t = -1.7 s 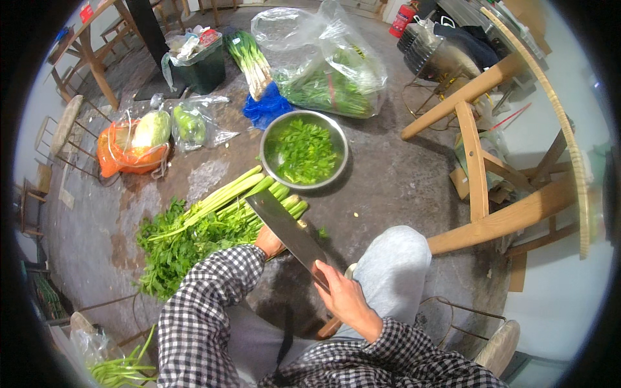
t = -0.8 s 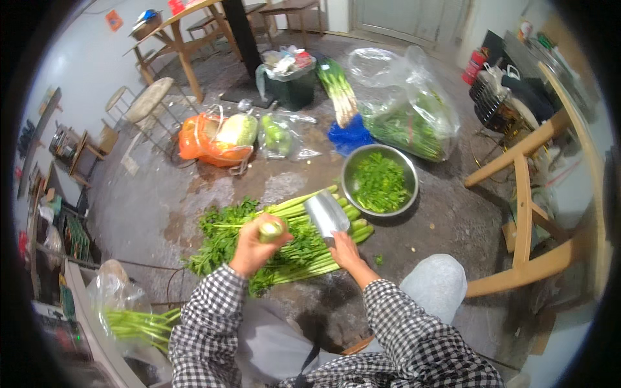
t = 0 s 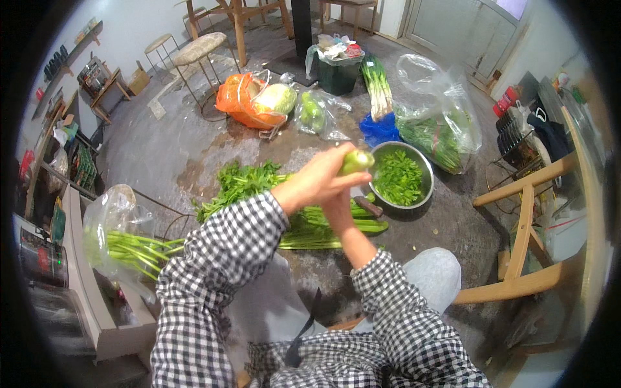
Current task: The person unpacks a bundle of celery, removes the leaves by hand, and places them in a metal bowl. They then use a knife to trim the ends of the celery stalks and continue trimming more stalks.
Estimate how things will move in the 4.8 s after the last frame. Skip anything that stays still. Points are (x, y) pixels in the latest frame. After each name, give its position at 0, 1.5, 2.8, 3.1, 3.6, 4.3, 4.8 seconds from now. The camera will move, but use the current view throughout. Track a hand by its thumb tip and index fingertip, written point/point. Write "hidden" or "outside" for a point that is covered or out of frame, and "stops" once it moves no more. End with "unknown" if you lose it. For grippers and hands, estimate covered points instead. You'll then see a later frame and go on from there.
cleaver with wooden handle: (361, 202) (336, 174) (294, 214) (292, 212) (300, 196) (271, 187) (261, 190)
left hand: (354, 175)/(350, 152) (303, 226)/(300, 225) (302, 229)/(301, 230) (304, 229)/(303, 230) (287, 208)/(286, 206) stops
right hand: (335, 176)/(329, 166) (374, 205)/(376, 197) (350, 240)/(357, 233) (344, 238)/(352, 232) (354, 229)/(364, 229) (330, 206)/(337, 200) (319, 205)/(323, 197)

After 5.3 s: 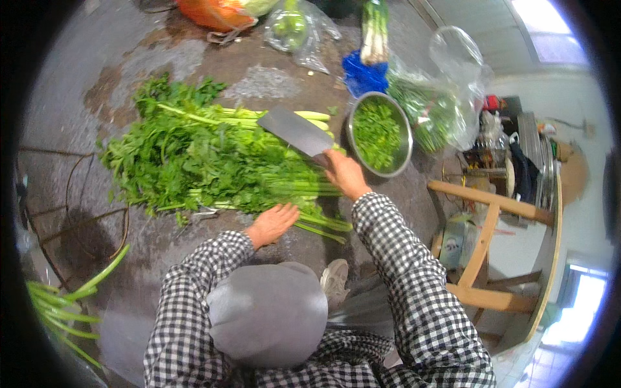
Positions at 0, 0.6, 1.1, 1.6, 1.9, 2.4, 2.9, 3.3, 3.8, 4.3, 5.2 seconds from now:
cleaver with wooden handle: (299, 133) (344, 148) stops
leafy celery bunch: (291, 215) (276, 230) (287, 224) (409, 180) (415, 182) (403, 176) (397, 171) (406, 178) (407, 170) (404, 164) (411, 176)
left hand: (285, 229)/(300, 212) (266, 241)/(270, 228) (265, 243)/(273, 225) (394, 155)/(396, 127) (401, 170)/(402, 147) (365, 150)/(386, 141) (338, 127)/(351, 133) (371, 171)/(364, 163) (333, 110)/(340, 118) (408, 183)/(403, 172) (423, 194)/(420, 191)
right hand: (329, 170)/(328, 152) (323, 229)/(311, 236) (334, 201)/(334, 200) (492, 156)/(485, 145) (489, 168)/(488, 156) (478, 154)/(476, 153) (485, 161)/(480, 161) (488, 167)/(484, 166) (483, 160)/(481, 156) (448, 137)/(451, 130) (461, 151)/(466, 135)

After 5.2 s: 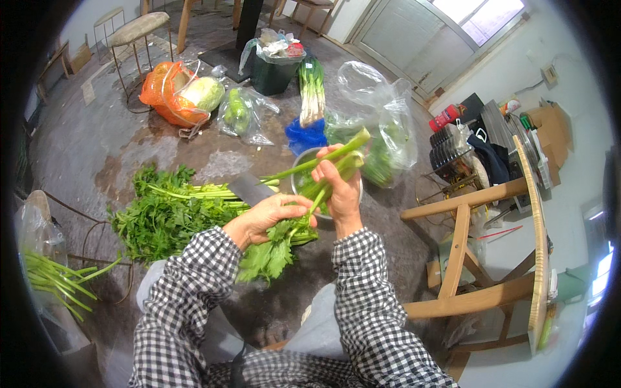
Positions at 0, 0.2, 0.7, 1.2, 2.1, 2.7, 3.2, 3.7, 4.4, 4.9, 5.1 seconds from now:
leafy celery bunch: (309, 202) (309, 200) (311, 198) (321, 195) (317, 192) (314, 198) (314, 201) (327, 196) (323, 201) (334, 202) (334, 201)
left hand: (307, 209)/(315, 210) (313, 217)/(324, 219) (314, 215)/(320, 221) (310, 213)/(313, 219) (300, 200)/(296, 191) (288, 202)/(297, 189) (265, 184)/(272, 187) (304, 211)/(303, 203) (301, 219)/(307, 224) (290, 228)/(296, 235) (303, 235)/(298, 240)
right hand: (325, 162)/(332, 148) (326, 166)/(330, 151) (330, 165)/(333, 150) (354, 158)/(359, 146) (354, 156)/(360, 148) (357, 156)/(363, 148) (377, 157)/(384, 152) (383, 159)/(390, 156) (369, 157)/(375, 152) (413, 165)/(418, 162) (414, 166)/(418, 163)

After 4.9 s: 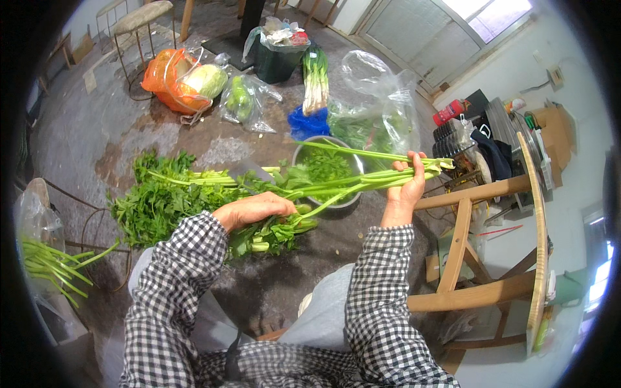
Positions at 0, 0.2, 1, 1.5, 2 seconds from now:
leafy celery bunch: (335, 189) (334, 188) (340, 190) (331, 205) (331, 200)
left hand: (290, 214)/(295, 222) (302, 222)/(297, 227) (291, 192)/(297, 186) (295, 202)/(297, 197) (289, 201)/(294, 196)
right hand: (416, 155)/(421, 153) (416, 156)/(421, 153) (430, 165)/(436, 159) (419, 163)/(425, 153) (411, 160)/(419, 151)

